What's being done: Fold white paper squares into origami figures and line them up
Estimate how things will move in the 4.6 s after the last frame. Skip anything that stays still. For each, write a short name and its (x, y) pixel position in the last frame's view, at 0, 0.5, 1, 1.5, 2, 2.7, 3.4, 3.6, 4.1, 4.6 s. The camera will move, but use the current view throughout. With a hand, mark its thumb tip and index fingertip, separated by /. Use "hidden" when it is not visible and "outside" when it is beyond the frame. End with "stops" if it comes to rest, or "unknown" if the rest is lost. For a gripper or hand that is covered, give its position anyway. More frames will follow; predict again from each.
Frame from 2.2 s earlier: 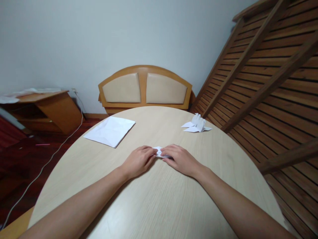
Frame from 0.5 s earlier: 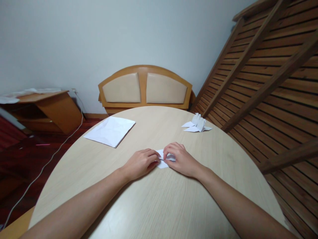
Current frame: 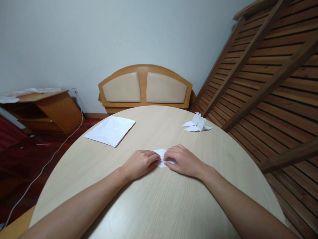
white origami paper crane: (161, 158) (161, 160) (161, 155) (159, 160) (161, 162) (160, 164) stops
left hand: (157, 162)/(160, 162) (156, 160)/(158, 160) (155, 153)/(155, 152) (159, 152)/(156, 153) (157, 156)/(158, 157) (154, 166)/(158, 161) (156, 160)/(158, 158) (155, 161)/(158, 160) (157, 162)/(160, 163) (156, 164)/(161, 164)
right hand: (166, 163)/(165, 163) (164, 159)/(162, 160) (166, 156)/(161, 150) (165, 165)/(160, 151) (166, 164)/(160, 153) (166, 163)/(164, 158) (167, 158)/(164, 158) (168, 158)/(165, 160) (168, 169)/(165, 165) (165, 173)/(162, 171)

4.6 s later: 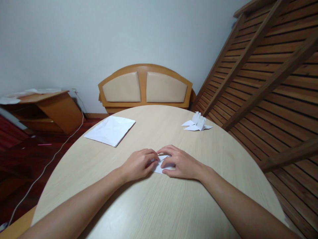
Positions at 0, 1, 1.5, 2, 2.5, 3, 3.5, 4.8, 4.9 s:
white origami paper crane: (160, 164) (159, 161) (160, 160) (160, 159) (160, 157) (158, 151) (164, 154) (167, 162) (166, 163)
left hand: (156, 164)/(160, 163) (154, 165)/(160, 161) (155, 165)/(161, 160) (156, 165)/(162, 161) (155, 164)/(162, 160) (155, 160)/(157, 157) (158, 167)/(161, 156) (158, 166)/(164, 163) (158, 167)/(163, 163)
right hand: (164, 173)/(161, 170) (164, 162)/(159, 159) (164, 161)/(161, 161) (164, 161)/(160, 161) (164, 161)/(162, 163) (165, 169)/(157, 156) (171, 164)/(172, 167) (171, 158)/(163, 158) (172, 160)/(163, 159)

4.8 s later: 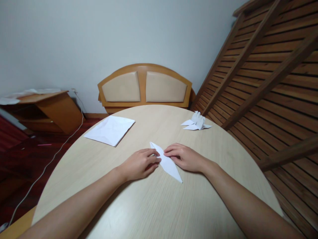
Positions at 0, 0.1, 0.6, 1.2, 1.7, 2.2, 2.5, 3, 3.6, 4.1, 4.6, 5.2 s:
white origami paper crane: (166, 161) (165, 162) (164, 163) (162, 163) (161, 162) (161, 161) (161, 161) (163, 161) (163, 161) (162, 155) (161, 150) (160, 145)
left hand: (158, 165)/(163, 162) (157, 166)/(162, 162) (158, 165)/(160, 164) (155, 164)/(157, 162) (157, 154)/(154, 162) (155, 154)/(154, 139) (155, 154)/(158, 144) (158, 158)/(162, 159) (157, 158)/(161, 157) (155, 155)/(160, 151) (153, 151)/(157, 148) (156, 149)/(157, 148)
right hand: (170, 158)/(162, 158) (171, 159)/(162, 158) (171, 162)/(163, 159) (168, 163)/(163, 160) (163, 155)/(164, 158) (160, 152)/(165, 155) (161, 149)/(165, 155) (164, 150)/(165, 148) (166, 156)/(161, 152) (165, 151)/(161, 150) (165, 159)/(160, 148) (167, 153)/(164, 149)

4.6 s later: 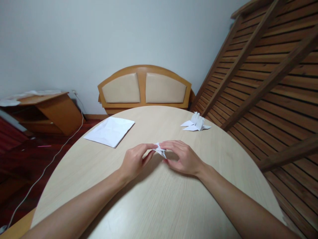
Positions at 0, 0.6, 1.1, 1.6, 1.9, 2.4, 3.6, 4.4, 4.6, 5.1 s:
white origami paper crane: (160, 151) (158, 146) (160, 145) (160, 158) (160, 159) (165, 157) (161, 144) (159, 145) (158, 145) (158, 143)
left hand: (152, 152)/(156, 149) (155, 150)/(156, 149) (155, 150)/(156, 148) (156, 150)/(160, 150) (155, 150)/(161, 151) (160, 154)/(156, 150) (157, 148)/(153, 149) (158, 151)/(155, 155) (158, 150)/(154, 153) (156, 151)/(152, 147)
right hand: (164, 160)/(159, 149) (165, 154)/(163, 150) (165, 149)/(165, 144) (164, 149)/(162, 150) (165, 151)/(161, 153) (164, 150)/(161, 143) (160, 152)/(164, 136) (160, 154)/(161, 142) (161, 153)/(163, 142) (161, 151)/(161, 148)

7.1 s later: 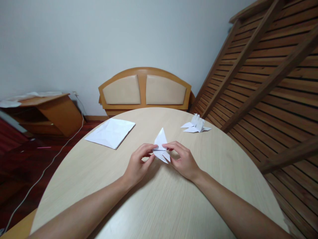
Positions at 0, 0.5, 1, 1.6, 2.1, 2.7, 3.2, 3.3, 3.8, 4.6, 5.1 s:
white origami paper crane: (161, 148) (159, 150) (161, 152) (162, 156) (164, 164) (164, 166) stops
left hand: (154, 154)/(159, 148) (155, 152)/(158, 151) (159, 153)/(157, 156) (160, 155)/(158, 158) (160, 161)/(159, 163) (159, 156)/(161, 158) stops
right hand: (165, 154)/(160, 147) (164, 153)/(161, 152) (163, 152)/(164, 154) (165, 151)/(163, 150) (167, 150)/(162, 145) (164, 155)/(162, 153) (165, 156)/(157, 156) (164, 157)/(156, 156) (163, 156)/(159, 154) (165, 157)/(161, 155) (166, 157)/(168, 158)

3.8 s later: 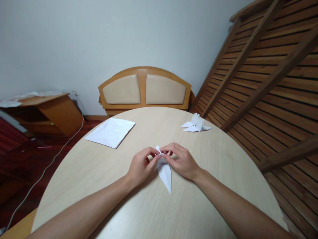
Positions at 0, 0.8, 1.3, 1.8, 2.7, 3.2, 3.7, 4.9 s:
white origami paper crane: (163, 165) (164, 165) (164, 165) (164, 165) (190, 140) (205, 134) (203, 133) (202, 132)
left hand: (159, 155)/(160, 157) (159, 155)/(160, 157) (160, 155)/(160, 157) (159, 155)/(160, 156) (154, 156)/(154, 150) (154, 157)/(154, 150) (154, 156)/(154, 150) (120, 138)/(115, 132)
right hand: (162, 155)/(158, 152) (165, 155)/(161, 153) (166, 156)/(168, 156) (165, 152)/(163, 148) (195, 133)/(196, 128) (213, 127)/(218, 124) (209, 126)/(214, 125) (171, 152)/(170, 140)

